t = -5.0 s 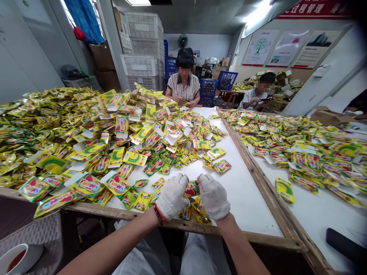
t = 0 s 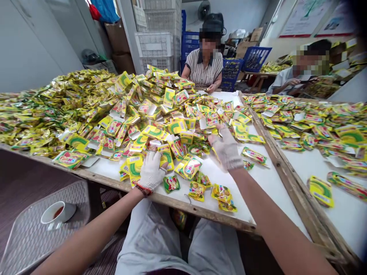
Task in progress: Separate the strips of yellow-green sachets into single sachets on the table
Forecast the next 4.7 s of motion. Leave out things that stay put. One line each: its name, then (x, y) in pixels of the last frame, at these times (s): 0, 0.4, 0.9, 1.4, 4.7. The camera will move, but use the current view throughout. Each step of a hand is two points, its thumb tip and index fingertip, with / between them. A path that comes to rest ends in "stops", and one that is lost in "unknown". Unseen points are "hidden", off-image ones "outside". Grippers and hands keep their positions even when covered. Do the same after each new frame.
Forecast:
left hand: (166, 164)/(164, 154) (172, 172)/(173, 160) (167, 172)/(166, 164) (164, 168)/(164, 160) (179, 178)/(179, 180)
right hand: (210, 137)/(211, 126) (203, 177)/(201, 161) unknown

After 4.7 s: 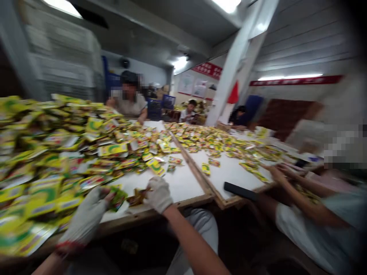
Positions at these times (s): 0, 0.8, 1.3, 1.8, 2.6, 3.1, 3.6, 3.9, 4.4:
bunch of yellow-green sachets: (116, 197) (133, 211) (136, 207) (139, 194) (141, 201) hidden hidden hidden hidden
small yellow watermelon-print box: hidden (94, 196) (94, 196) (104, 198) (128, 208) (129, 209) (138, 196) (172, 158) (173, 156)
left hand: (114, 191)/(115, 196) (126, 201)/(127, 202) (124, 200)/(122, 197) (97, 207)/(103, 188) (114, 229)/(130, 201) (115, 229)/(131, 200) (133, 209)/(135, 186) (90, 199)/(91, 203) (93, 196)/(97, 196)
right hand: (140, 193)/(147, 191) (139, 199)/(137, 203) (134, 205)/(135, 200) (139, 192)/(140, 189) (142, 197)/(139, 200) (139, 207)/(135, 207) (148, 189)/(152, 193) (177, 168)/(177, 165) (148, 195)/(150, 195)

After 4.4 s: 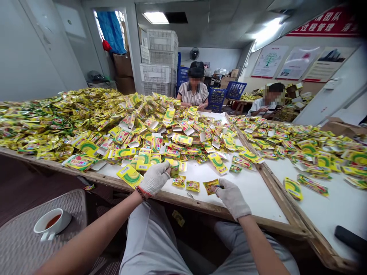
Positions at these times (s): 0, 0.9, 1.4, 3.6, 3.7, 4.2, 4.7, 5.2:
bunch of yellow-green sachets: (172, 168) (202, 188) (208, 179) hidden hidden (206, 188) (204, 182) (202, 186)
left hand: (171, 169)/(173, 170) (200, 189)/(195, 185) (181, 168)/(187, 164) (177, 171)/(176, 168) (179, 171)/(178, 167) (202, 180)/(201, 183) (204, 183)/(203, 181) (176, 156)/(175, 151)
right hand: (211, 186)/(212, 188) (201, 186)/(201, 183) (206, 176)/(205, 173) unknown

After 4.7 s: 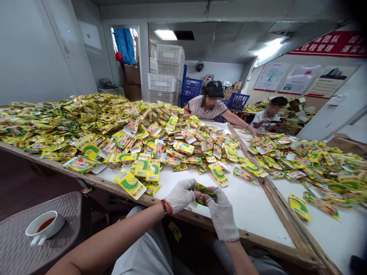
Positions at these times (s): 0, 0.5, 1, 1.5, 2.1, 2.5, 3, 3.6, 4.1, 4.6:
bunch of yellow-green sachets: (204, 193) (202, 198) (216, 196) (215, 201) (214, 206) (211, 200) (211, 205) (213, 201) hidden hidden
small yellow watermelon-print box: hidden hidden (192, 192) (198, 193) (201, 203) (200, 200) (196, 200) (200, 201) (204, 203) (205, 201)
left hand: (204, 195)/(203, 192) (177, 164)/(176, 159) (189, 185)/(200, 184) (195, 201)/(198, 186) (195, 211)/(202, 197) (194, 209)/(200, 193) (193, 209)/(201, 194) (195, 211)/(202, 195) (192, 208)/(204, 193) (204, 209)/(201, 181)
right hand: (206, 194)/(207, 189) (200, 196)/(202, 192) (216, 192)/(216, 195) (215, 197)/(215, 196) (216, 203)/(211, 203) (215, 199)/(215, 202) (211, 202)/(213, 205) (212, 202)/(211, 198) (210, 205)/(205, 205) unknown

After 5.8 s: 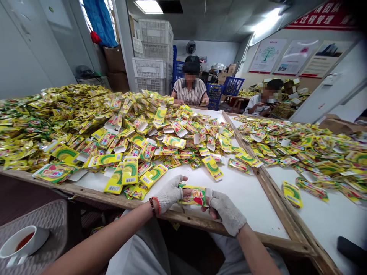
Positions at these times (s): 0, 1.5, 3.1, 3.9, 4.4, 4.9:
bunch of yellow-green sachets: hidden (220, 186) (201, 187) (205, 189) (207, 184) (205, 186)
small yellow watermelon-print box: hidden hidden (181, 191) (194, 195) (196, 191) (196, 190)
left hand: (192, 189)/(188, 179) (200, 182)/(199, 183) (185, 186)/(185, 181) (188, 201)/(195, 184) (195, 199)/(193, 180) (192, 198)/(195, 178)
right hand: (206, 196)/(206, 203) (224, 182)/(223, 188) (199, 183)/(198, 182) (208, 181)/(207, 185) (211, 179)/(211, 181) (208, 185)/(208, 181)

